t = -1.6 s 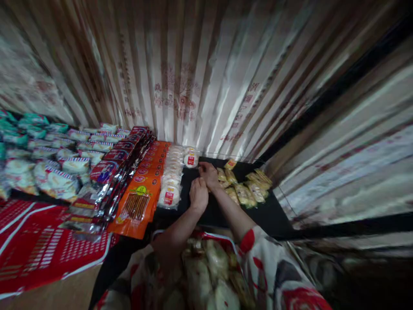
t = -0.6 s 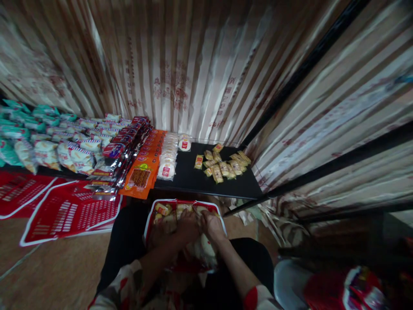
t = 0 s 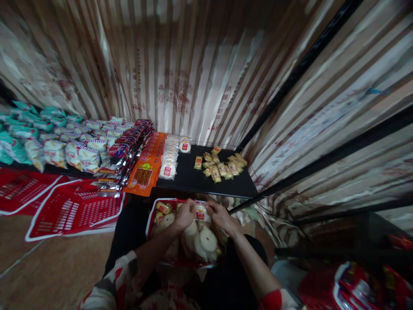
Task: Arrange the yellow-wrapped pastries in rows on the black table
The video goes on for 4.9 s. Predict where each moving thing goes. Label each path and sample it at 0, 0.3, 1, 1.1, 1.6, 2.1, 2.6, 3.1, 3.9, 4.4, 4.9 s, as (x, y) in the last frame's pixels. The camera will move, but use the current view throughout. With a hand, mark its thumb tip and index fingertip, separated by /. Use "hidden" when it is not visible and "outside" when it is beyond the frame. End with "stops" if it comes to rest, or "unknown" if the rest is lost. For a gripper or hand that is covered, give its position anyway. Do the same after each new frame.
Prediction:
white round rice cracker packet with red label: (201, 214) (196, 203) (192, 165) (190, 162) (187, 156) (186, 152) (186, 150) stops
white round rice cracker packet with red label: hidden hidden hidden hidden hidden hidden hidden hidden hidden (188, 230) (187, 212)
left hand: (194, 209)/(196, 205) (190, 197)/(192, 195) (191, 173)/(192, 163) (192, 169)/(191, 162) (189, 164)/(189, 157) (189, 161)/(188, 155) (189, 158)/(187, 153) (191, 159)/(191, 153) (191, 201)/(195, 195) (182, 233)/(190, 223) (182, 206)/(186, 207)
right hand: (206, 206)/(202, 208) (200, 202)/(199, 202) (197, 167)/(195, 168) (196, 162)/(194, 162) (192, 153)/(191, 155) (190, 152)/(191, 153) (190, 150)/(191, 149) (192, 150)/(191, 148) (193, 190)/(187, 188) (196, 227)/(187, 223) (196, 211)/(192, 214)

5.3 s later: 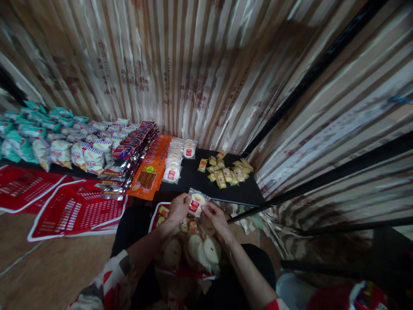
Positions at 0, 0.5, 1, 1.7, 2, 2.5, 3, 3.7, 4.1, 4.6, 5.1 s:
white round rice cracker packet with red label: (196, 203) (197, 175) (192, 161) (192, 158) stops
white round rice cracker packet with red label: hidden hidden hidden hidden hidden hidden hidden hidden (200, 230) (199, 222) (198, 205)
left hand: (188, 197)/(190, 201) (193, 180)/(190, 171) (195, 169)/(192, 164) (194, 165)/(191, 161) (194, 164)/(191, 160) (195, 164)/(191, 160) (196, 176)/(198, 171) (195, 229)/(200, 229) (195, 229)/(198, 227) (193, 222)/(192, 213) (191, 207)/(192, 206)
right hand: (202, 207)/(200, 206) (201, 176)/(200, 178) (197, 162)/(197, 163) (197, 156)/(197, 158) (196, 155)/(196, 158) (196, 154)/(197, 155) (199, 163)/(197, 160) (203, 224)/(201, 220) (207, 224)/(205, 226) unknown

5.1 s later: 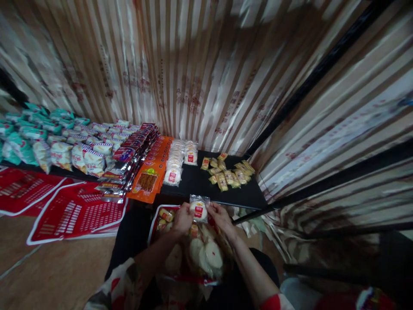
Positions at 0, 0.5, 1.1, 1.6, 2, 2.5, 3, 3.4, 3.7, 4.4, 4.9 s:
white round rice cracker packet with red label: (199, 209) (197, 183) (191, 166) (191, 163) stops
white round rice cracker packet with red label: hidden hidden hidden hidden hidden hidden (212, 253) (209, 260) (207, 262) (197, 223) (196, 185)
left hand: (192, 211)/(193, 210) (192, 189)/(189, 180) (194, 179)/(194, 171) (194, 175)/(193, 167) (194, 176)/(193, 168) (208, 237)/(214, 233) (210, 274)/(214, 258) (207, 276)/(209, 256) (199, 262)/(205, 249) (189, 219)/(191, 214) (190, 188)/(191, 181)
right hand: (206, 204)/(205, 206) (202, 183)/(202, 182) (197, 165)/(195, 164) (197, 162)/(197, 160) (198, 166)/(198, 162) (212, 219)/(207, 215) (219, 256)/(210, 244) (220, 263)/(211, 250) (217, 259)/(207, 244) (203, 225)/(206, 231) (201, 188)/(202, 190)

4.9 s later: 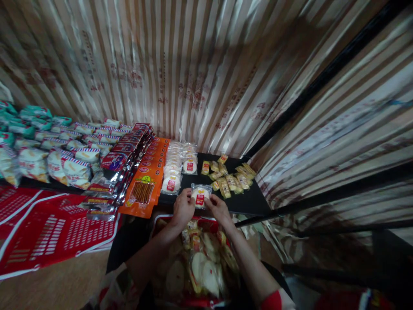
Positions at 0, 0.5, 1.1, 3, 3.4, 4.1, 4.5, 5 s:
white round rice cracker packet with red label: (200, 197) (193, 175) (190, 172) stops
white round rice cracker packet with red label: hidden hidden hidden (208, 241) (204, 235) (198, 192) (195, 184) (190, 178)
left hand: (191, 199)/(192, 190) (196, 187)/(194, 177) (195, 186)/(192, 176) (203, 249)/(209, 232) (198, 232)/(200, 225) (193, 197)/(189, 185) (195, 194)/(193, 181) (195, 197)/(193, 182)
right hand: (204, 198)/(204, 200) (197, 177)/(197, 178) (195, 172)/(196, 172) (212, 241)/(207, 242) (210, 224)/(206, 226) (203, 194)/(201, 194) (200, 187)/(198, 187) (197, 180)/(197, 178)

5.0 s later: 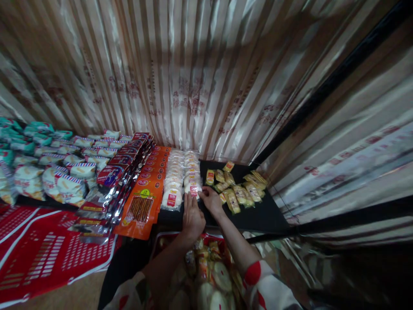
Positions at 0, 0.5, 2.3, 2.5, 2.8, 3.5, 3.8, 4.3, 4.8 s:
white round rice cracker packet with red label: hidden hidden (220, 308) (217, 288) (208, 262) (196, 203) (194, 201) (193, 197) (190, 191)
left hand: (198, 213)/(195, 195) (198, 219)/(199, 201) (214, 288)/(214, 286) (206, 274)/(205, 267) (200, 251)/(198, 244) (193, 221)/(196, 205) (193, 221)/(196, 204) (193, 217)/(193, 200) (197, 214)/(199, 201)
right hand: (200, 192)/(200, 190) (204, 197)/(204, 192) (222, 301)/(216, 297) (225, 286)/(216, 281) (215, 258)/(208, 252) (200, 206)/(198, 207) (199, 202)/(200, 203) (198, 200)/(199, 195) (196, 181)/(196, 171)

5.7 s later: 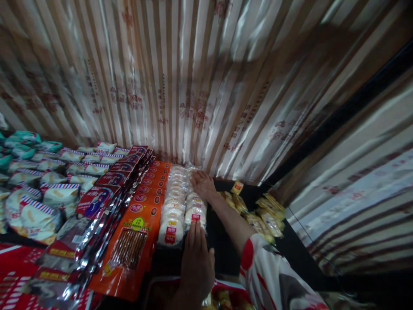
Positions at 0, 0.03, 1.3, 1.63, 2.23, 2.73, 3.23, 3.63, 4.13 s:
white round rice cracker packet with red label: hidden hidden hidden hidden outside outside outside outside (204, 248)
left hand: (204, 249)/(204, 229) (205, 249)/(204, 229) (206, 278)/(213, 267) outside outside outside outside outside/(212, 286) (197, 290)/(205, 267)
right hand: (191, 179)/(192, 173) (192, 177)/(192, 171) (229, 270)/(222, 256) outside outside outside outside/(216, 297) outside/(209, 281) (208, 256)/(208, 246)

